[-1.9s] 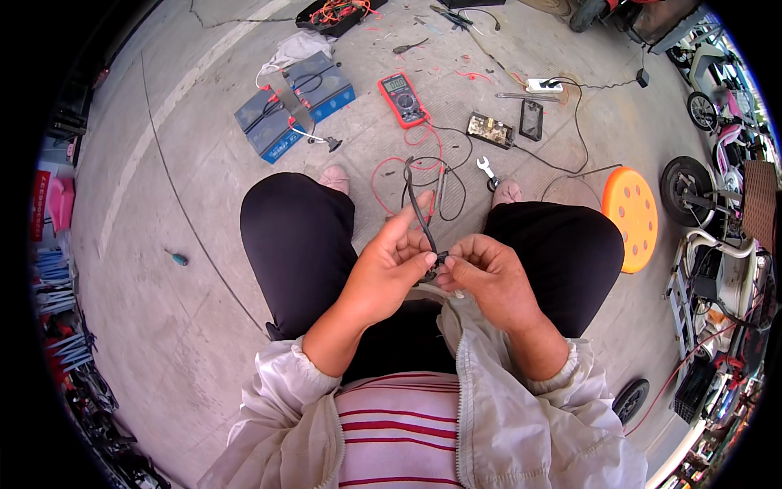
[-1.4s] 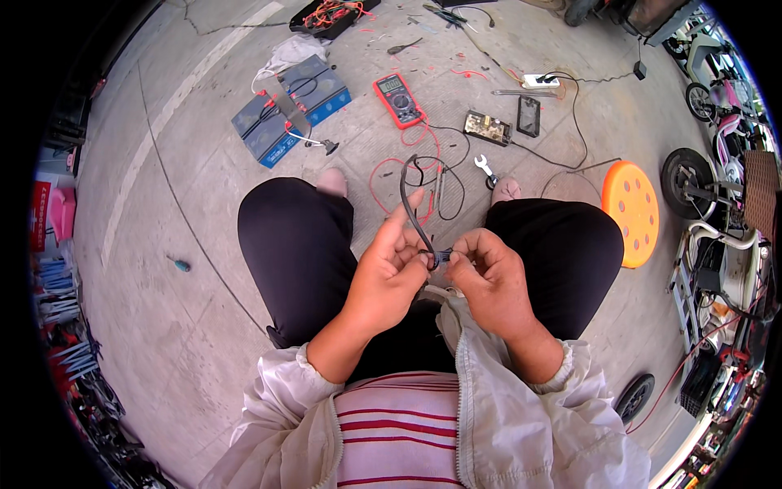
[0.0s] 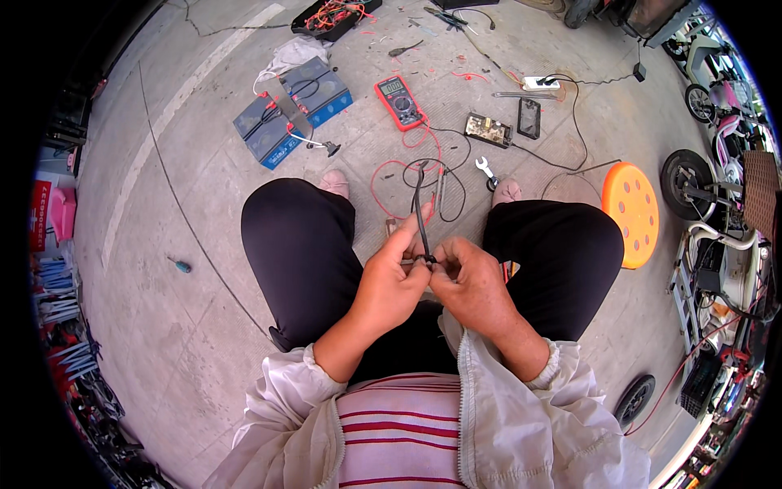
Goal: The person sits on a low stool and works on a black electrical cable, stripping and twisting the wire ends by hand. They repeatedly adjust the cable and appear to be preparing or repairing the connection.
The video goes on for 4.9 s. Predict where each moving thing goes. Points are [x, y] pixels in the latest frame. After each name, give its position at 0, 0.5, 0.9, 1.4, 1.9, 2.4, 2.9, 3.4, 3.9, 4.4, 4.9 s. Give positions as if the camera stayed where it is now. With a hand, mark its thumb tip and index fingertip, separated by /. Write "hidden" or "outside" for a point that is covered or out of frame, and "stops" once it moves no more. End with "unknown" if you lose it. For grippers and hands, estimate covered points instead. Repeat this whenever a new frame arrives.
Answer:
black electrical cable: [422, 227] [422, 228] [416, 229] [416, 234] [420, 230] [410, 232] [410, 230] [411, 239] [406, 238] stops
left hand: [419, 269]/[424, 209] [421, 273]/[426, 214] [421, 257]/[419, 217] [428, 257]/[436, 239] [427, 245]/[437, 245] [420, 243]/[425, 240] [423, 247]/[426, 238] [427, 269]/[436, 249] [425, 270]/[433, 258] [424, 264]/[430, 259] [418, 251]/[419, 258]
right hand: [438, 268]/[444, 261] [440, 268]/[446, 263] [440, 270]/[446, 254] [440, 268]/[443, 259] [453, 251]/[444, 258] [464, 250]/[456, 258] [438, 260]/[444, 258] [438, 274]/[445, 264] [441, 274]/[447, 261] [440, 266]/[447, 255] [443, 268]/[442, 256]

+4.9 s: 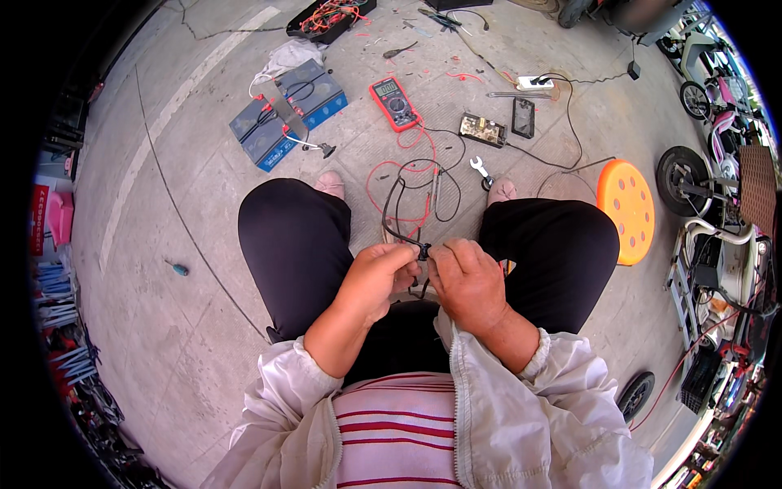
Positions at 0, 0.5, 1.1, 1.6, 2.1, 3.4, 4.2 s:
black electrical cable: [397, 235] [393, 232] [393, 231] [395, 216] [386, 214] [399, 233] [397, 235]
left hand: [413, 250]/[414, 256] [413, 238]/[412, 255] [407, 232]/[414, 248] [408, 228]/[411, 244] [395, 221]/[401, 237] [419, 257]/[419, 255] [412, 249]/[412, 253]
right hand: [438, 265]/[437, 253] [439, 263]/[438, 253] [429, 260]/[435, 244] [429, 255]/[430, 249] [453, 237]/[449, 239] [431, 259]/[436, 251] [440, 267]/[434, 253]

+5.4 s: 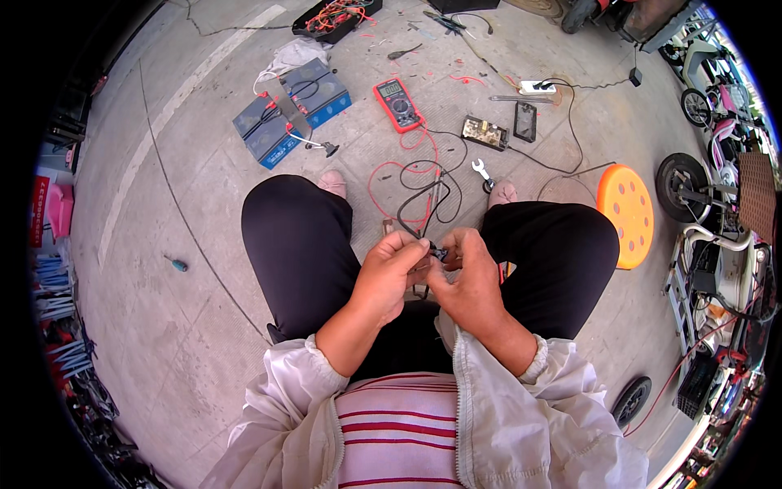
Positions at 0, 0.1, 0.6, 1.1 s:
black electrical cable: [408, 229] [408, 227] [410, 227] [424, 227]
right hand: [435, 264]/[450, 242] [436, 260]/[451, 239] [442, 256]/[454, 235] [465, 260]/[460, 240]

